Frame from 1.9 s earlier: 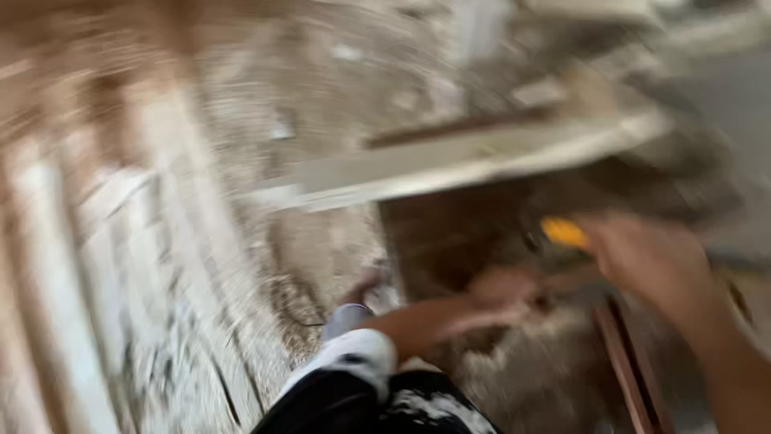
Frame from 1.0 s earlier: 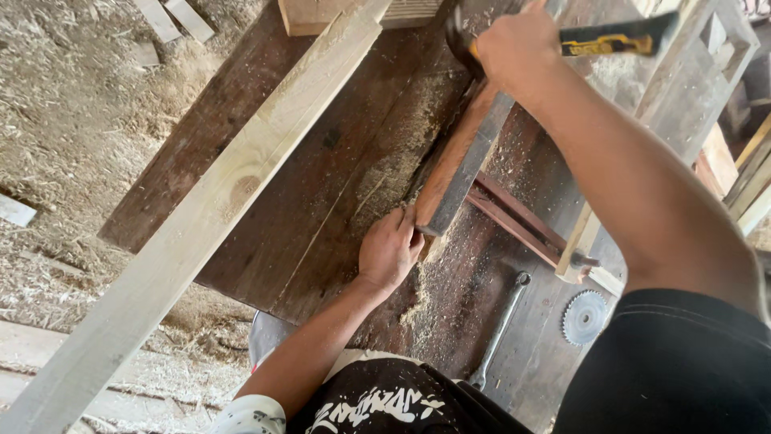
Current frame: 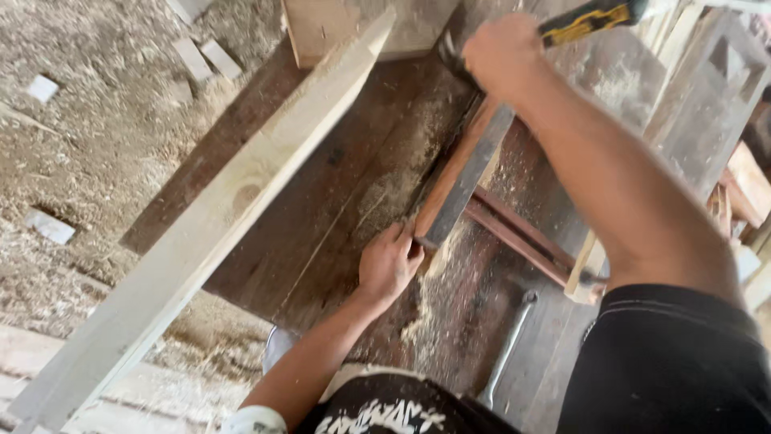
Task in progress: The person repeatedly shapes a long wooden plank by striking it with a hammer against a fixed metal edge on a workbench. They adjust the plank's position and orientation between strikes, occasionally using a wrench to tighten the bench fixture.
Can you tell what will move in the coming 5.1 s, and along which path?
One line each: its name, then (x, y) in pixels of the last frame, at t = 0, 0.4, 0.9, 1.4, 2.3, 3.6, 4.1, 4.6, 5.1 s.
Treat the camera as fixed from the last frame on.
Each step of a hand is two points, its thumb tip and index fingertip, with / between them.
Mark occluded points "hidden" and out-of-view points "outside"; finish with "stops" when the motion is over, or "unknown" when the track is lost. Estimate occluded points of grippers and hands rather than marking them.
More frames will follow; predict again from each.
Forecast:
claw hammer with yellow and black handle: (546, 34) (540, 54) (566, 64) (521, 57) (525, 49) (548, 160) (492, 306) (516, 321) (540, 336)
left hand: (422, 246)/(413, 219) (419, 244)/(411, 218) (420, 240)/(409, 218) (422, 238)/(412, 214) (420, 246)/(409, 223) (422, 237)/(418, 212) (369, 306)/(358, 276) (196, 342)/(202, 351) (40, 426)/(30, 429)
right hand: (489, 60)/(488, 55) (488, 69)/(487, 66) (497, 104)/(493, 94) (475, 97)/(473, 90) (470, 94)/(467, 86) (563, 173)/(552, 146) (487, 326)/(483, 310) (456, 381)/(482, 355) (308, 323)/(369, 285)

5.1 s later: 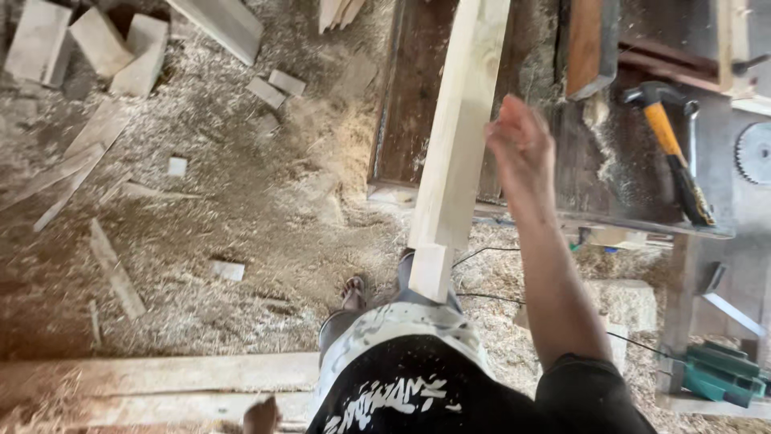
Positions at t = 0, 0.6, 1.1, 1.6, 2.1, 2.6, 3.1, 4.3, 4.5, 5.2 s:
long pale wooden plank with tenon ends: (466, 102) (523, 116) (509, 145) (512, 158) (520, 182) (507, 191) (510, 187) (515, 179) (512, 183) (508, 183)
left hand: (291, 376)/(284, 382) (298, 238)/(298, 244) (399, 158)/(397, 164) (489, 103)/(482, 119) (501, 126)/(485, 149) (495, 131)/(492, 133) (503, 127)/(500, 127) (503, 126)/(501, 120) (496, 132)/(494, 124) (498, 126)/(498, 120)
right hand: (487, 126)/(513, 99) (531, 124)/(525, 115) (499, 119)/(530, 116) (505, 146)/(525, 141) (503, 202)/(523, 196) (489, 242)/(514, 226) (491, 250)/(516, 231) (503, 230)/(528, 214) (510, 232)/(530, 216) (501, 243)/(521, 222)

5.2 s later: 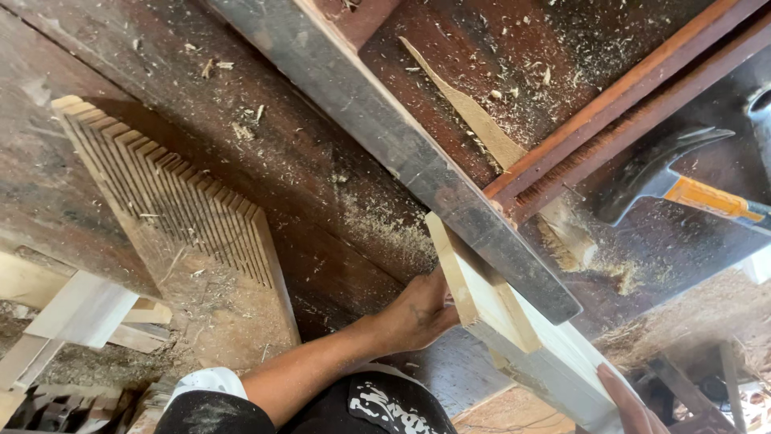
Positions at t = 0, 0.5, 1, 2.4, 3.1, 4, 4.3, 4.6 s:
claw hammer with yellow and black handle: (729, 206) (729, 206) (729, 206) outside (643, 376) (578, 350) (558, 347) (552, 345)
long pale wooden plank with tenon ends: (548, 359) (546, 344) (567, 379) (618, 402) (546, 351) (507, 366) stops
left hand: (477, 308)/(475, 269) (461, 305)/(473, 293) (469, 309)/(476, 294) (433, 318)/(435, 276) (335, 255)/(348, 262) (412, 152)/(389, 159) (439, 351)/(449, 280) (431, 315)/(452, 297)
right hand: (585, 408)/(604, 363) (584, 411)/(620, 364) (695, 350)/(725, 330) (695, 347)/(712, 340) (581, 347)/(592, 340) (523, 330)/(520, 311) (510, 337)/(506, 323) (512, 339)/(511, 330)

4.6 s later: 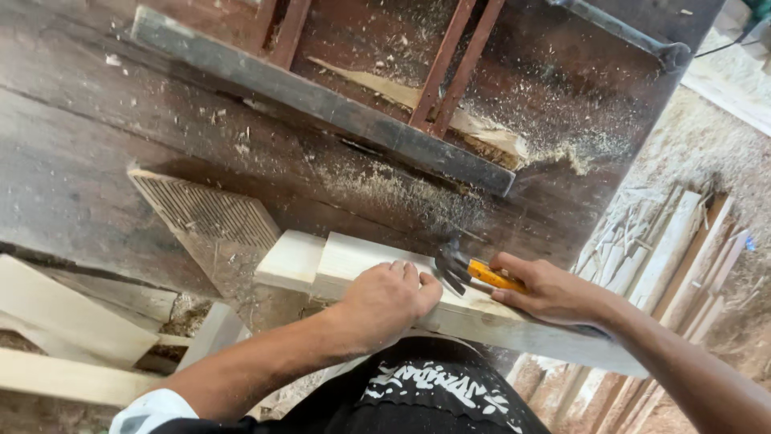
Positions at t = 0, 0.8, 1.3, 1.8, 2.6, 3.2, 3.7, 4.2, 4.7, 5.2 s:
claw hammer with yellow and black handle: (512, 286) (493, 245) (494, 232) (496, 238) (486, 232) (507, 260) (609, 173) (483, 98) stops
long pale wooden plank with tenon ends: (458, 307) (458, 307) (458, 307) (458, 307) (407, 334) (561, 387) stops
left hand: (404, 302)/(417, 280) (367, 134)/(343, 127) (367, 134)/(342, 125) (361, 127)/(338, 127) (164, 291)/(188, 278) (230, 299)/(200, 271) (356, 360)/(339, 342) (416, 385)/(405, 389) (386, 371)/(376, 365) (395, 362)/(385, 349)
right hand: (496, 296)/(497, 289) (457, 241)/(462, 227) (460, 231)/(467, 216) (457, 237)/(462, 222) (506, 341)/(496, 306) (518, 270)/(521, 256) (599, 181)/(616, 170) (633, 210)/(631, 208) (529, 303)/(522, 302) (557, 306)/(548, 300)

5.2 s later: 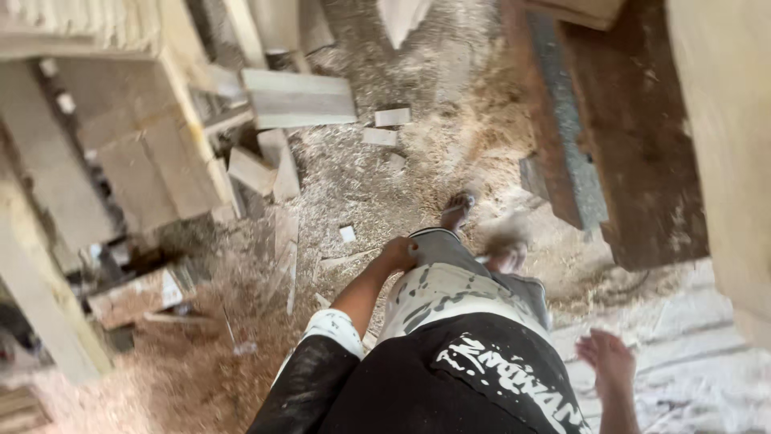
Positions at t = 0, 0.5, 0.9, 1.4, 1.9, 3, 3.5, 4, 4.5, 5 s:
left hand: (419, 259)/(420, 247) (437, 265)/(428, 269) (435, 255)/(429, 257) (505, 269)/(496, 271) (482, 277)/(476, 279) (579, 141)/(582, 151) outside outside outside outside
right hand: (595, 327)/(589, 322) (562, 371)/(562, 355) (571, 395)/(563, 392) (576, 424)/(567, 415) (688, 369)/(686, 358) outside outside outside outside outside

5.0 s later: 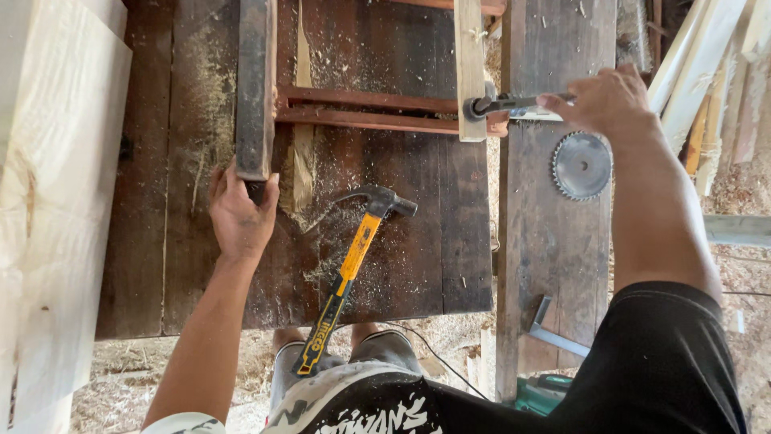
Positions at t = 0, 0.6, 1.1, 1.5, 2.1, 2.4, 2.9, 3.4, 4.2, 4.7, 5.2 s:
claw hammer with yellow and black handle: (349, 271) (349, 271) (349, 271) (349, 271) (349, 271) (349, 271) (362, 263) (486, 275) (531, 244) stops
steel combination wrench: (528, 102) (531, 110) (532, 105) (479, 108) (367, 42) (361, 62) (361, 62) (361, 62) (361, 62) (361, 62) hidden
left hand: (274, 175)/(249, 156) (278, 174)/(258, 162) (275, 172)/(244, 151) (273, 175)/(240, 152) (272, 181)/(240, 156) (273, 207)/(239, 177) (294, 263)/(292, 242) (313, 263)/(312, 242) (345, 279)/(329, 251) (403, 351)/(404, 333) (429, 288)/(426, 291)
right hand: (544, 104)/(572, 105) (541, 92)/(579, 106) (551, 106)/(573, 143) (503, 151)/(501, 159) (379, 70)/(378, 59) (451, 229)/(450, 221) (356, 322)/(347, 327) (459, 337)/(462, 337) (507, 284)/(512, 292) (535, 260)/(529, 261) (507, 205)/(508, 205)

